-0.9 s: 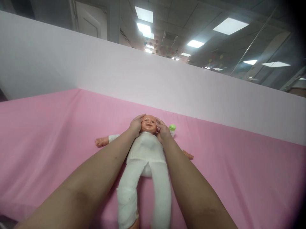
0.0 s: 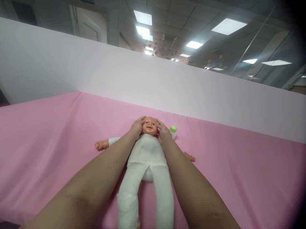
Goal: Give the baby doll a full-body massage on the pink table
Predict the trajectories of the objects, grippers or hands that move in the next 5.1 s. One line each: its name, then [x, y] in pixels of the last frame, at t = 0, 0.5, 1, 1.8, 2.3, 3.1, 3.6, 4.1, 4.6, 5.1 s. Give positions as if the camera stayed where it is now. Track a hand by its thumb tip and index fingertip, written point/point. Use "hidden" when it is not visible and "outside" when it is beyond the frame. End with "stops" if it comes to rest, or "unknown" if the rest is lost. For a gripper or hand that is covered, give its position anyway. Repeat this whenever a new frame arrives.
left hand: [147, 120]/[146, 116] [150, 121]/[146, 116] [147, 120]/[147, 116] [149, 119]/[148, 117] [150, 121]/[147, 117] [149, 120]/[147, 118] [148, 127]/[144, 121] [147, 128]/[144, 126] stops

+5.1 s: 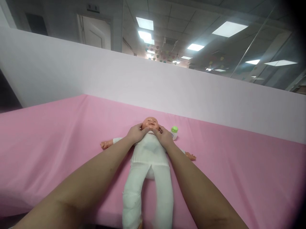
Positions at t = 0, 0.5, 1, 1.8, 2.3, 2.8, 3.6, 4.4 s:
right hand: [153, 129]/[155, 126] [159, 126]/[156, 126] [152, 130]/[156, 128] [153, 129]/[157, 128] [157, 127]/[156, 127] [152, 130]/[157, 128] [159, 126]/[157, 127] [158, 127]/[157, 129]

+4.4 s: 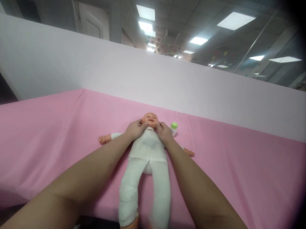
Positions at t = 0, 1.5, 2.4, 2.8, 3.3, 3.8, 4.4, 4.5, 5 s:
right hand: [157, 122]/[156, 125] [163, 123]/[161, 121] [172, 132]/[173, 119] [171, 132]/[173, 119] [135, 149]/[137, 125] [127, 163]/[131, 130] [133, 159]/[130, 135] [130, 164]/[130, 133] [135, 155]/[137, 130]

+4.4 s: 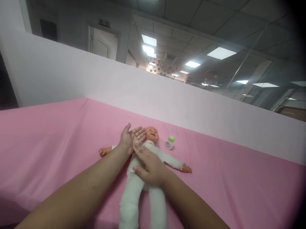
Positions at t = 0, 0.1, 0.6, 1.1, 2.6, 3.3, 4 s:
left hand: [131, 124]/[142, 127] [133, 124]/[144, 127] [137, 126]/[147, 130] [139, 127]/[151, 131] [133, 124]/[145, 128] [142, 127]/[152, 133] [143, 146]/[145, 142]
right hand: [134, 169]/[132, 146] [132, 174]/[133, 144] [136, 166]/[139, 141] [130, 176]/[137, 141] [134, 168]/[136, 143] [133, 165]/[141, 140] [143, 201]/[135, 183]

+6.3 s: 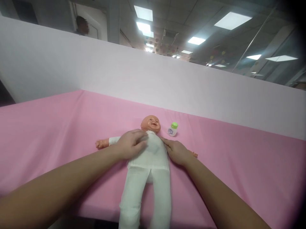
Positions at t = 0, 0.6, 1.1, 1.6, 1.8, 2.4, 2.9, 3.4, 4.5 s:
baby doll in white bodysuit: [149, 158] [148, 159] [148, 160] [149, 159] [150, 158] [148, 158] [147, 158] [148, 158] [148, 147]
left hand: [147, 144]/[151, 140] [150, 148]/[155, 138] [141, 135]/[140, 140] [144, 137]/[142, 139] [157, 172]/[165, 162] [148, 142]/[151, 140] [141, 132]/[142, 136] [138, 137]/[143, 137] [118, 129]/[111, 128]
right hand: [165, 144]/[158, 136] [165, 144]/[158, 136] [146, 201]/[133, 176] [162, 144]/[156, 136] [165, 142]/[159, 140] [160, 144]/[157, 139] [142, 214]/[129, 179] [159, 146]/[155, 136] [182, 137]/[186, 140]

